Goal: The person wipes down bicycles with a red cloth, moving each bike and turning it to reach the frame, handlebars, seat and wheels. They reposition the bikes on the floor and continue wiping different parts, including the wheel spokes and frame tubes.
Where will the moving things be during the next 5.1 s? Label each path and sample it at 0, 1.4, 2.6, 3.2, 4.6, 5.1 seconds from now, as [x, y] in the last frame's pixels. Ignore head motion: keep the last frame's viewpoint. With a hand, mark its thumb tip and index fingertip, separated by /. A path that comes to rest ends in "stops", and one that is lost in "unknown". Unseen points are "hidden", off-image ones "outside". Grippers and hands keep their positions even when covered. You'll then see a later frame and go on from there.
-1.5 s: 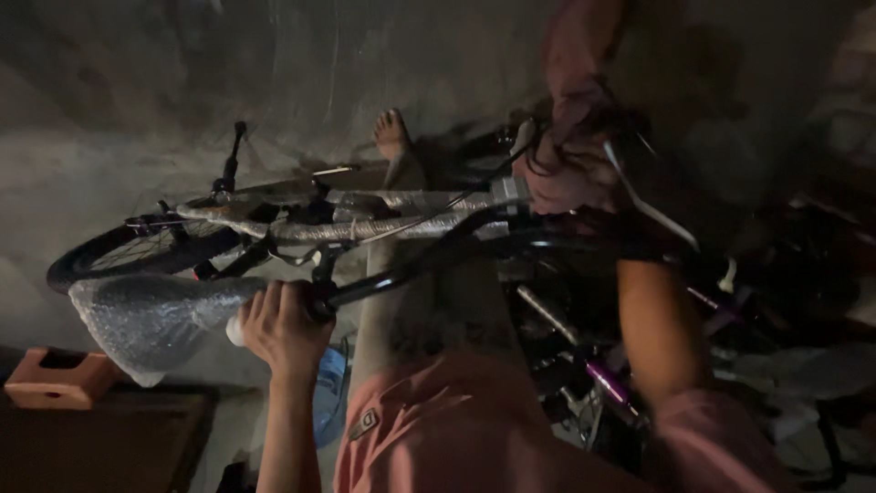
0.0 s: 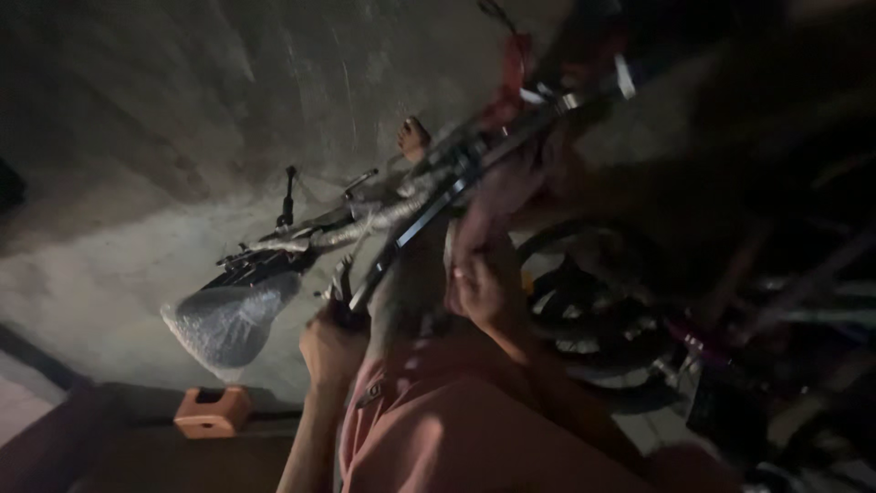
bicycle with bubble-wrapped frame and white grips: [376, 219] [374, 210] [420, 140] [426, 148] [431, 139] [408, 149]
red cloth: [500, 205] [512, 142] [516, 92] [529, 130] [553, 60] [527, 151]
left hand: [361, 309]/[349, 312] [509, 124]/[484, 54] [414, 124]/[375, 122] [446, 130]/[395, 124] [442, 159]/[433, 112] [430, 177]/[418, 131]
right hand: [457, 279]/[458, 268] [511, 131]/[532, 98] [508, 98]/[517, 87] [514, 119]/[524, 108] [557, 33]/[572, 26] [519, 128]/[525, 126]

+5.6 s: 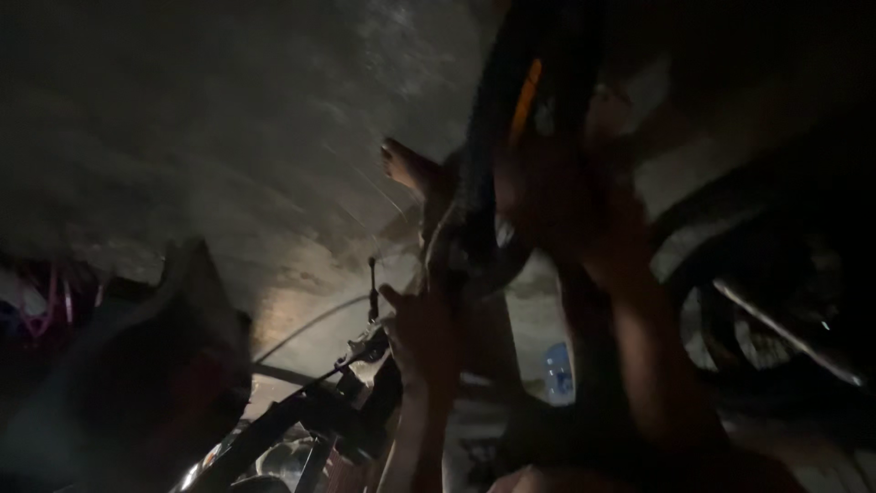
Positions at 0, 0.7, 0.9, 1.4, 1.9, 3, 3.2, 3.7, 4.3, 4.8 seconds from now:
bicycle with bubble-wrapped frame and white grips: [397, 336] [403, 338] [408, 329] [412, 295] [414, 338] [395, 413] [438, 378] [480, 337] [490, 339] [487, 341]
red cloth: [541, 185] [476, 85] [523, 118] [602, 208] [624, 163] [669, 194] outside [640, 118] [719, 129] [671, 180]
left hand: [436, 306]/[421, 262] [439, 297]/[431, 306] [443, 291]/[423, 286] [431, 284]/[395, 279] [468, 308]/[439, 298] [506, 404]/[459, 357] [592, 427]/[575, 399] [507, 233]/[488, 225] [526, 213]/[500, 223] [544, 233]/[546, 232]
right hand: [541, 157]/[571, 95] [443, 22]/outside [490, 54]/outside [570, 175]/[602, 114] [596, 129]/[620, 69] outside outside [640, 159]/[668, 123] [689, 177]/[714, 139] [642, 215]/[666, 181]

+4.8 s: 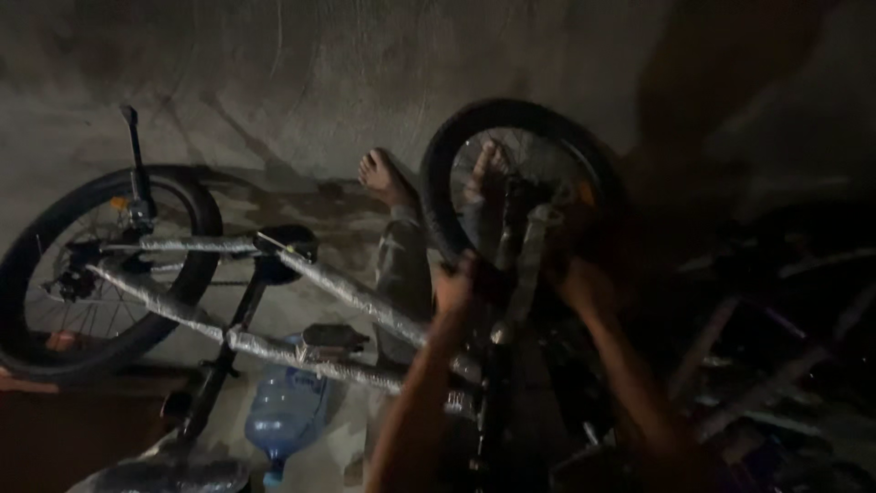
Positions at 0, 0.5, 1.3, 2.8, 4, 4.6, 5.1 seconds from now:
bicycle with bubble-wrapped frame and white grips: [322, 315] [340, 308] [243, 338] [250, 285] [112, 354] [172, 339] [185, 349]
red cloth: [582, 246] [600, 255] [177, 316] [156, 159] [99, 257] [179, 245] [191, 233]
left hand: [470, 232]/[446, 235] [339, 287]/[335, 272] [174, 433]/[197, 411] [177, 411]/[197, 393] [3, 315]/[38, 302] [109, 362]/[131, 332] [110, 340]/[132, 327]
right hand: [552, 261]/[570, 246] [568, 224]/[581, 202] [246, 338]/[248, 323] [129, 157]/[131, 104] [133, 324]/[114, 269] [182, 286]/[197, 252] [188, 270]/[203, 238]

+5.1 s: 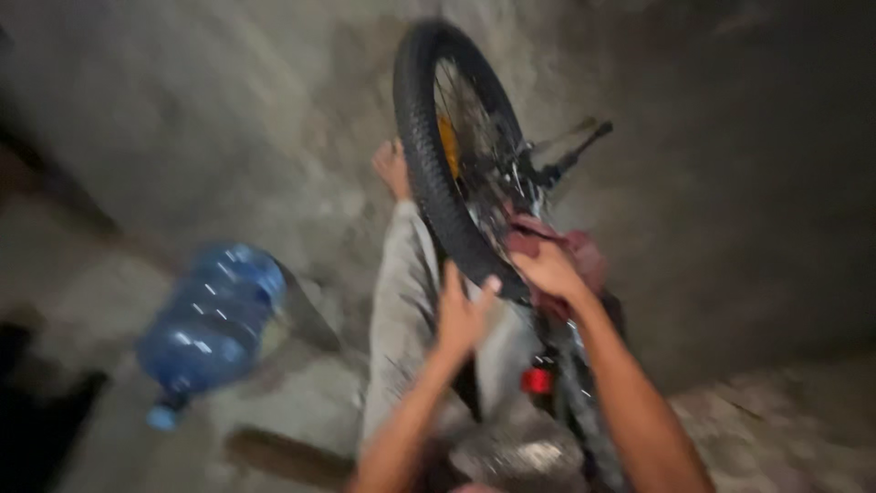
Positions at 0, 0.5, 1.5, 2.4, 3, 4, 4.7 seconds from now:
bicycle with bubble-wrapped frame and white grips: [554, 329] [575, 333] [575, 304] [595, 315] [590, 315] [571, 306] [576, 300]
red cloth: [561, 260] [565, 254] [495, 284] [498, 241] [484, 247] [485, 261] [494, 262]
left hand: [490, 268]/[445, 241] [527, 303]/[494, 286] [486, 263]/[480, 246] [492, 203]/[505, 198] [470, 224]/[480, 221] [492, 235]/[479, 218] [498, 228]/[484, 203]
right hand: [513, 254]/[516, 237] [527, 254]/[535, 230] [512, 301]/[526, 257] [543, 310]/[561, 268] [515, 253]/[524, 227] [507, 293]/[524, 245] [523, 293]/[544, 251]

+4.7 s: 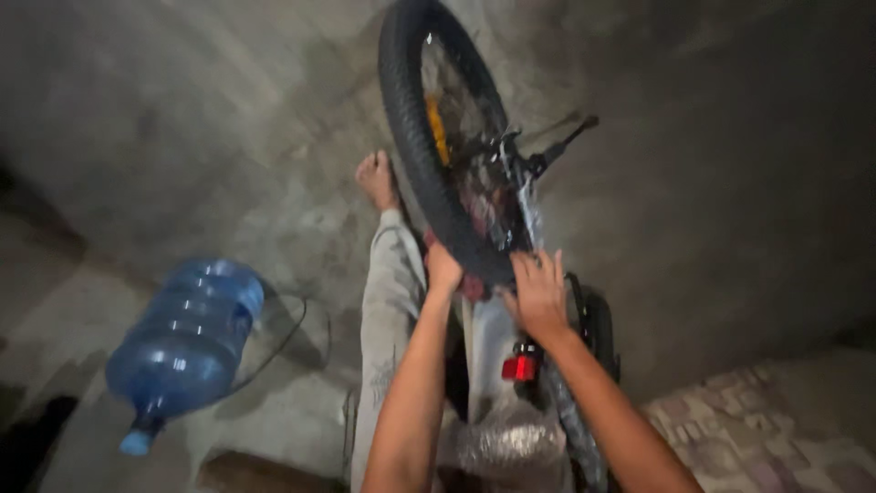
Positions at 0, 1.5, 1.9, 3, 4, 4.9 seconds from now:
bicycle with bubble-wrapped frame and white grips: [547, 294] [569, 324] [586, 337] [548, 279] [585, 350] [610, 339]
red cloth: [465, 260] hidden [587, 242] [508, 196] [619, 286] [679, 231]
left hand: [468, 226]/[454, 202] [533, 423]/[501, 381] [535, 415]/[524, 373] [476, 216]/[489, 205] [665, 424]/[651, 359] [669, 272]/[666, 199]

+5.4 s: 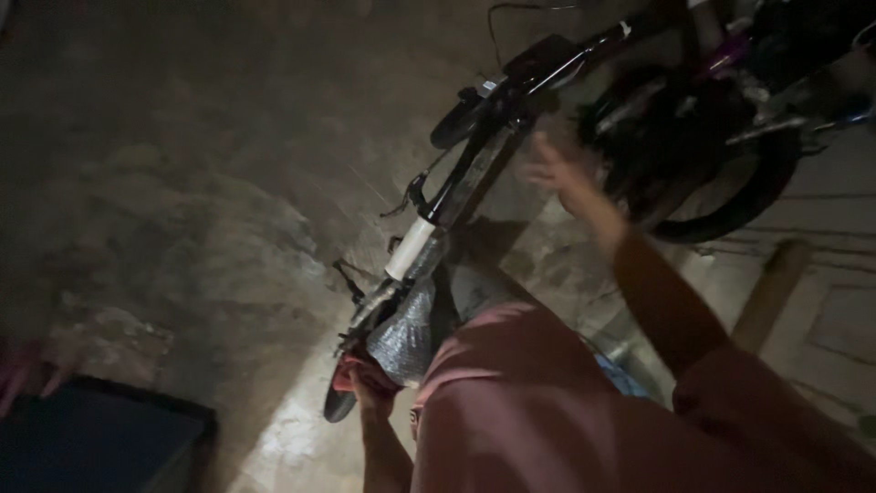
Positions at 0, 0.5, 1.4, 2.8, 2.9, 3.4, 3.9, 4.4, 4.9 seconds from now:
bicycle with bubble-wrapped frame and white grips: [431, 240] [447, 208] [434, 113] [483, 90] [493, 86] [493, 109] [492, 99] [507, 73] [558, 63]
red cloth: [359, 373] [374, 335] [284, 151] outside outside outside outside outside outside
left hand: [350, 352]/[373, 346] [378, 297]/[391, 304] [295, 132]/[303, 145] outside outside outside outside outside outside
right hand: [536, 135]/[552, 130] [457, 119]/[459, 112] [459, 23]/[468, 40] [429, 159]/[455, 177] [429, 158]/[457, 176] [434, 158]/[435, 171] [446, 161]/[439, 175] [469, 161]/[456, 176] [516, 146]/[511, 162]

